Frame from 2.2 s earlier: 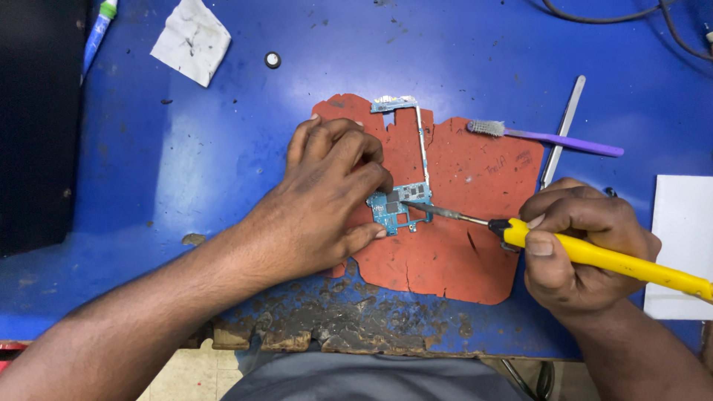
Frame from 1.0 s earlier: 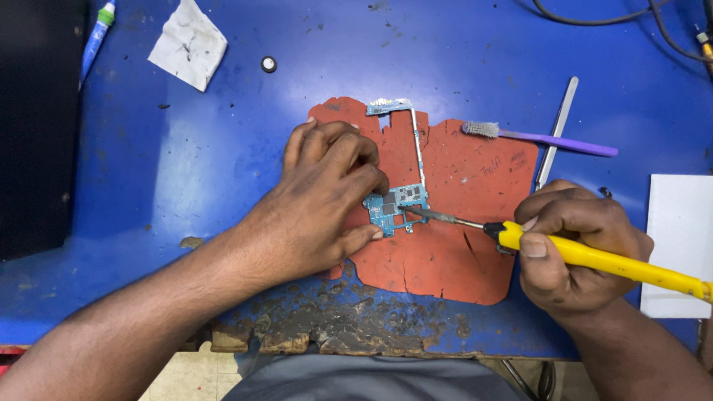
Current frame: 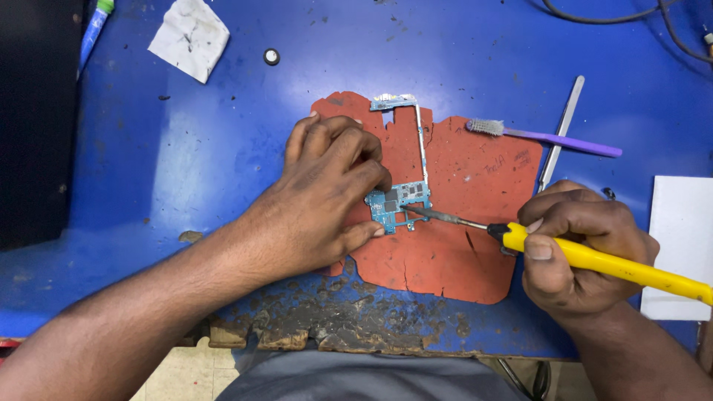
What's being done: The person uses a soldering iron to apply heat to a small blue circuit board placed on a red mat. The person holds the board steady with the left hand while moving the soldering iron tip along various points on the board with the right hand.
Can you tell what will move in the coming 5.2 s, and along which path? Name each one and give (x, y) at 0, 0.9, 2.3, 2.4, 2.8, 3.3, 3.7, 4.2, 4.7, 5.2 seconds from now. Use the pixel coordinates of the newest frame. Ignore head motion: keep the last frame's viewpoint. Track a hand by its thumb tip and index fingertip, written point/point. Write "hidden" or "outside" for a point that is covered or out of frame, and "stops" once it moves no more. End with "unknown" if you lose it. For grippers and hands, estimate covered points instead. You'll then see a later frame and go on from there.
right hand: (533, 229)/(555, 215) (528, 229)/(546, 219) (532, 230)/(555, 217) (533, 230)/(556, 217) (534, 230)/(557, 217) (535, 231)/(558, 217) (535, 228)/(556, 217) (536, 231)/(554, 225) (540, 242)/(559, 226) (541, 238)/(559, 227)

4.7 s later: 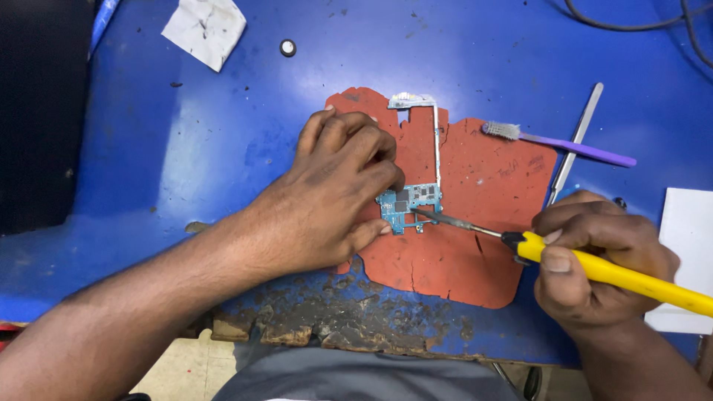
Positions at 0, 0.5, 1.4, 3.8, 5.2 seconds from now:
yellow soldering iron: (579, 263) (577, 263) (575, 266) hidden (580, 280)
right hand: (553, 247)/(571, 232) (553, 243)/(570, 233) (543, 243)/(563, 231) outside (554, 266)/(562, 240)

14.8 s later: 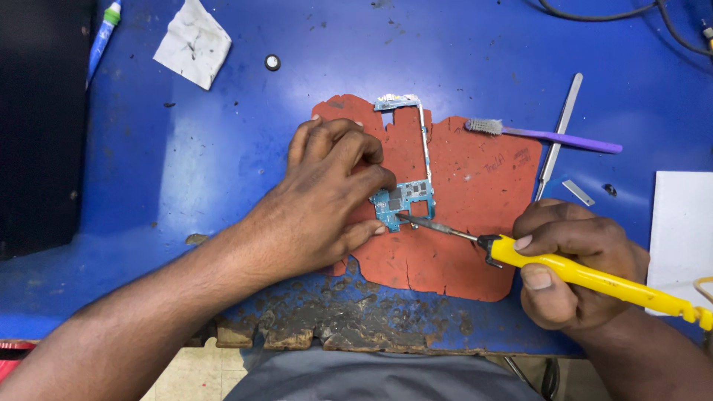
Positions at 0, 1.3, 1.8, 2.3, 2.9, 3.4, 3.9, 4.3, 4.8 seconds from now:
yellow soldering iron: (556, 266) (558, 270) (573, 273) (604, 266) (606, 261) (604, 261) (589, 261) (571, 255) (567, 253)
small blue circuit board: (402, 200) (402, 200) (401, 199) (401, 203) (406, 200) (396, 210) (398, 213) stops
left hand: (376, 237)/(385, 186) (376, 236)/(387, 187) (383, 240)/(381, 185) (383, 241)/(392, 166) (374, 221)/(392, 159) (390, 244)/(381, 186) (388, 247)/(392, 186) (384, 250)/(396, 192) (383, 246)/(381, 194)
right hand: (532, 257)/(539, 234) (527, 260)/(528, 239) (549, 266)/(548, 239) (591, 261)/(590, 234) (587, 252)/(589, 228) (585, 252)/(595, 226) (570, 252)/(585, 227) (553, 244)/(572, 221) (537, 237)/(558, 220)

